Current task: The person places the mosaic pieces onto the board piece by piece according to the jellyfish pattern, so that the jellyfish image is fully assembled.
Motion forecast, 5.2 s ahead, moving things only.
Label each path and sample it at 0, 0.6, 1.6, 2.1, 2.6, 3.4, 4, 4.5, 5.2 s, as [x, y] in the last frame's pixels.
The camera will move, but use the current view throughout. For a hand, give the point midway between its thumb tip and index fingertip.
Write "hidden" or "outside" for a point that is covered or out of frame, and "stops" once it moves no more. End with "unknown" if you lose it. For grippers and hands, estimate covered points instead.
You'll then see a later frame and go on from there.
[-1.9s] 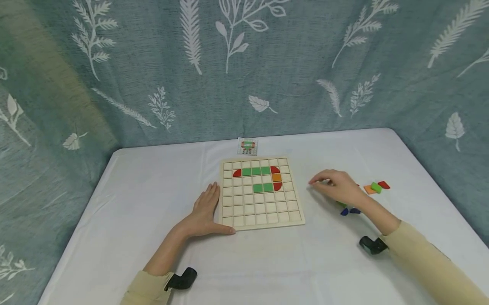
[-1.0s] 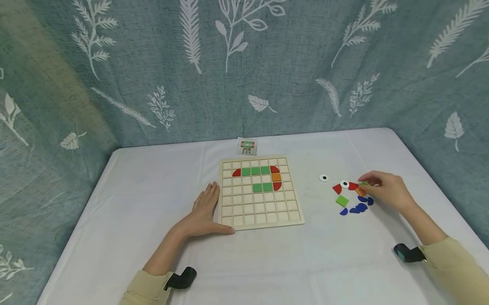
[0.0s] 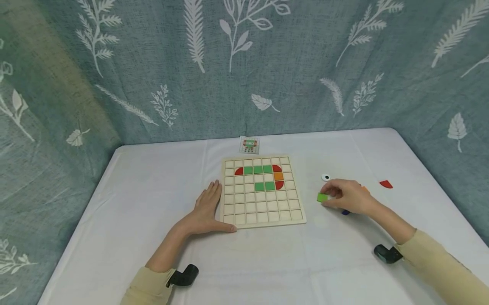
light green square tile: [322, 197] [266, 192] [248, 190] stops
red quarter-circle tile: [355, 188] [355, 188] [355, 188] [356, 190] [348, 190] [344, 193] [272, 189] [239, 190] [239, 190]
right hand: [310, 198] [258, 192] [270, 188] [339, 188] [335, 187] [332, 191] [264, 191] [231, 193] [254, 185]

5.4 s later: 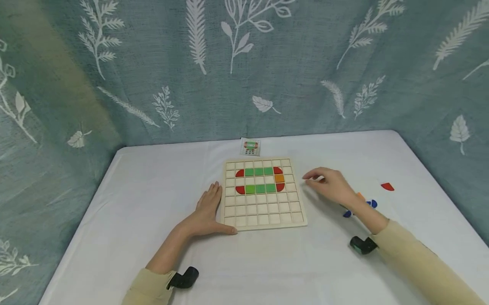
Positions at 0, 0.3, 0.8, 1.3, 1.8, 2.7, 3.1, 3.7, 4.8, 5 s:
orange square tile: [360, 196] [360, 196] [352, 194] [291, 181] [239, 180] stops
round white eye tile: [327, 179] [327, 179] [327, 179] hidden hidden hidden [325, 179] [311, 177] [269, 179] [269, 179]
right hand: [293, 179] [337, 185] [338, 192] [282, 181] [231, 183] [295, 173] [311, 177] [297, 177] [279, 174] [307, 175]

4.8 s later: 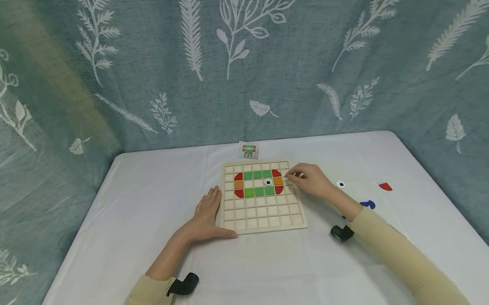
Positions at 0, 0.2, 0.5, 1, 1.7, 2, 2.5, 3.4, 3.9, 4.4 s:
round white eye tile: [341, 184] [341, 184] [341, 184] [335, 184] [274, 180] [253, 183] [247, 183] stops
light green square tile: [345, 204] [345, 204] [345, 204] [345, 204] hidden hidden hidden hidden [345, 204] [331, 203]
right hand: [277, 176] [305, 177] [326, 182] [322, 182] [263, 181] [245, 184] [239, 184] [315, 185] [330, 202] [320, 203]

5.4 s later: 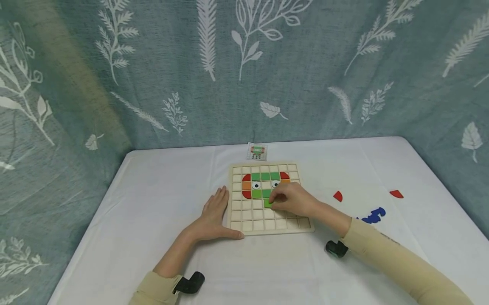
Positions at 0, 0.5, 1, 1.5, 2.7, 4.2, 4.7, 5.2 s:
red quarter-circle tile: [338, 197] [338, 197] [339, 195] [333, 193] [279, 200] stops
red quarter-circle tile: [397, 194] [397, 194] [397, 194] [397, 194] [397, 194] [396, 191] [364, 191] [350, 196]
right hand: [260, 204] [270, 200] [322, 193] [317, 193] [267, 201] [377, 188] [347, 189] [336, 192]

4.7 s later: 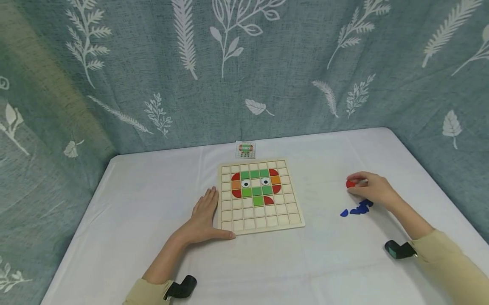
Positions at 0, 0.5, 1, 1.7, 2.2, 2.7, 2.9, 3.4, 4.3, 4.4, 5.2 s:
red quarter-circle tile: [351, 184] [337, 190] [334, 193] [294, 193] [248, 204] stops
blue semicircle tile: [345, 213] [345, 213] [345, 213] [345, 213] hidden hidden hidden hidden [326, 211] [323, 211] [306, 206]
right hand: [335, 183] [324, 186] [321, 192] [284, 193] [241, 204] [238, 204] [240, 203] [283, 194] [313, 210] [310, 211] [291, 207]

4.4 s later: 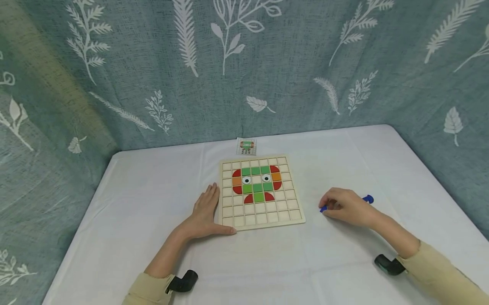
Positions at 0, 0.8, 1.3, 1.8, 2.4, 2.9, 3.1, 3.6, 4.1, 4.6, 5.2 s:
blue semicircle tile: [323, 208] [306, 203] [272, 205] stops
blue semicircle tile: [354, 209] [354, 209] [354, 209] [354, 209] [353, 209] [352, 208] [339, 205] [325, 205] [298, 208] [272, 216] [271, 217]
right hand: [310, 208] [292, 204] [259, 206] [258, 206] [298, 201] [337, 208] [326, 205] [313, 205] [287, 208] [261, 217] [280, 207]

